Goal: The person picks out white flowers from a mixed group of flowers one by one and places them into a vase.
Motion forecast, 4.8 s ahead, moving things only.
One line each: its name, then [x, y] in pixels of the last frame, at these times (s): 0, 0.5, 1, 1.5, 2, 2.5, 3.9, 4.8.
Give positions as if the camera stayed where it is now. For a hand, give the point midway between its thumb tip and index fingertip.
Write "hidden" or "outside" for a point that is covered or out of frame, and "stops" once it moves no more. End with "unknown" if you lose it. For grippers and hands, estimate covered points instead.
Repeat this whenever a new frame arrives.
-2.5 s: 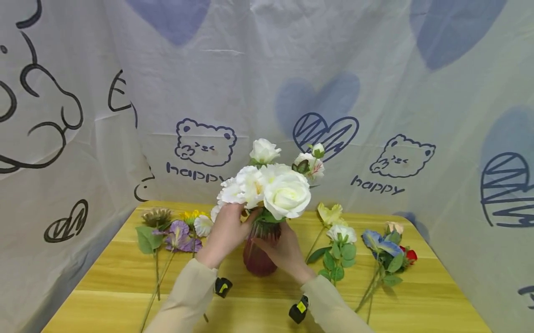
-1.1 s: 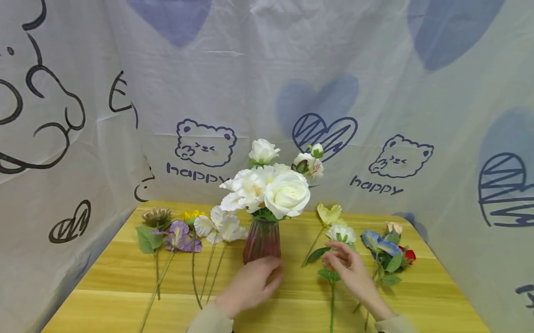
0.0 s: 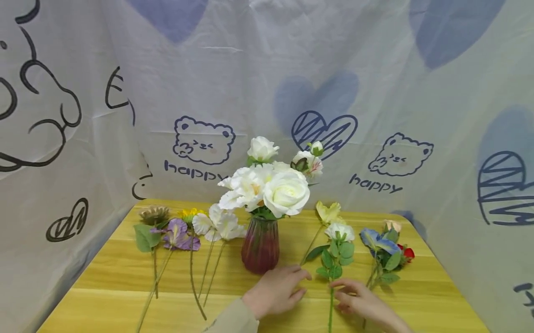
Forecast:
white rose with long leafy stem: [339, 244] [338, 244] [337, 247] [334, 244] [334, 242] [343, 237] [450, 150] [458, 164]
left hand: [305, 280] [305, 281] [306, 281] [303, 280] [293, 265] [285, 258] [270, 241] [269, 241]
right hand: [327, 283] [322, 289] [328, 294] [332, 278] [325, 270] [327, 262] [349, 187] [341, 184]

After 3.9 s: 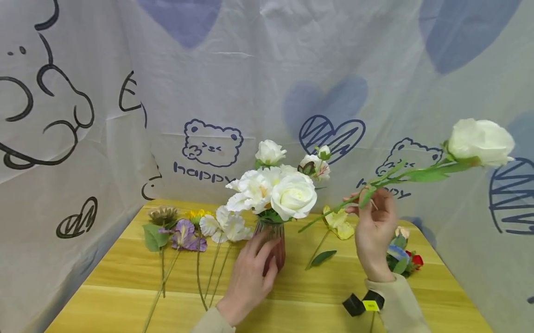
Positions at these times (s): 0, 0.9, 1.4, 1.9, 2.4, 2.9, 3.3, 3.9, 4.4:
white rose with long leafy stem: [459, 155] [467, 169] [416, 159] [377, 160] [379, 152] [370, 151] [386, 149] [379, 154] [407, 149]
large cream-white rose: [294, 196] [294, 196] [294, 196] [294, 196] [294, 196] [294, 196] [294, 196] [291, 181] [263, 171]
left hand: [276, 244] [275, 244] [274, 243] [273, 243] [273, 243] [274, 244] [273, 243] [291, 221] [276, 208]
right hand: [356, 191] [348, 187] [323, 189] [309, 194] [311, 190] [310, 194] [315, 187] [312, 192] [323, 184]

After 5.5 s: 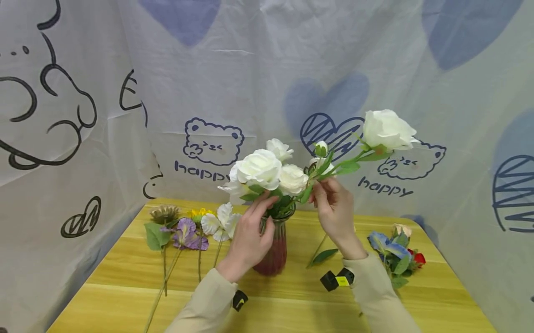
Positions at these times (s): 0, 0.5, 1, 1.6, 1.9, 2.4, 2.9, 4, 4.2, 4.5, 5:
white rose with long leafy stem: [380, 141] [335, 154] [326, 167] [315, 172] [314, 179] [307, 184] stops
left hand: [273, 205] [270, 206] [269, 206] [269, 206] [270, 209] [252, 225] [217, 232] [229, 249] stops
right hand: [309, 187] [289, 198] [292, 202] [288, 202] [288, 210] [296, 222] [292, 237] [271, 222] [270, 222] [273, 223] [283, 224]

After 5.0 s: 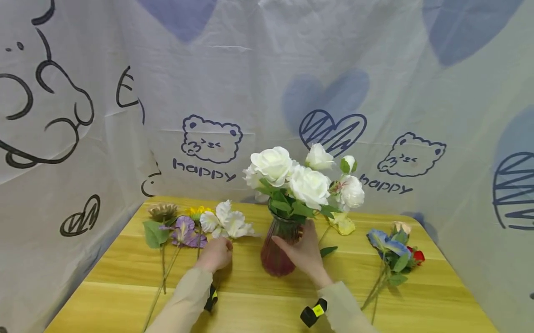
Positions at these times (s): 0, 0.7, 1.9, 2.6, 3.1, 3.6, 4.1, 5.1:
white iris with yellow streaks: [235, 224] [229, 219] [217, 188] [209, 156] [244, 171] [261, 183] [260, 203] [259, 199]
left hand: [231, 247] [230, 242] [226, 205] [232, 168] [253, 183] [262, 203] [265, 207] [228, 216]
right hand: [282, 222] [283, 223] [327, 225] [319, 228] [299, 249] [284, 255] [284, 256] [295, 254]

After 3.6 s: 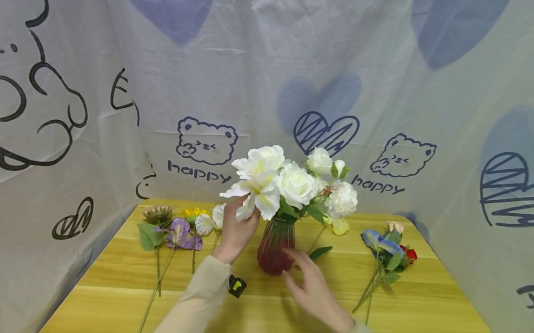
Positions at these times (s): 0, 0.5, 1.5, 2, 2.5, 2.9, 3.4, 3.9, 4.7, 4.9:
white iris with yellow streaks: [257, 183] [257, 202] [255, 199] [255, 199] [255, 199] [255, 199] [255, 199] hidden hidden hidden
white iris with yellow streaks: [210, 221] [210, 221] [210, 221] [210, 221] [210, 221] [215, 217] [220, 218] [217, 218] [199, 194] [194, 186]
left hand: [257, 203] [260, 208] [224, 218] [212, 229] [219, 239] [220, 240] [221, 240] [220, 239] [212, 216] [211, 210]
right hand: [280, 255] [280, 256] [290, 254] [297, 235] [281, 231] [279, 231] [282, 228] [276, 225] [283, 228] [293, 232]

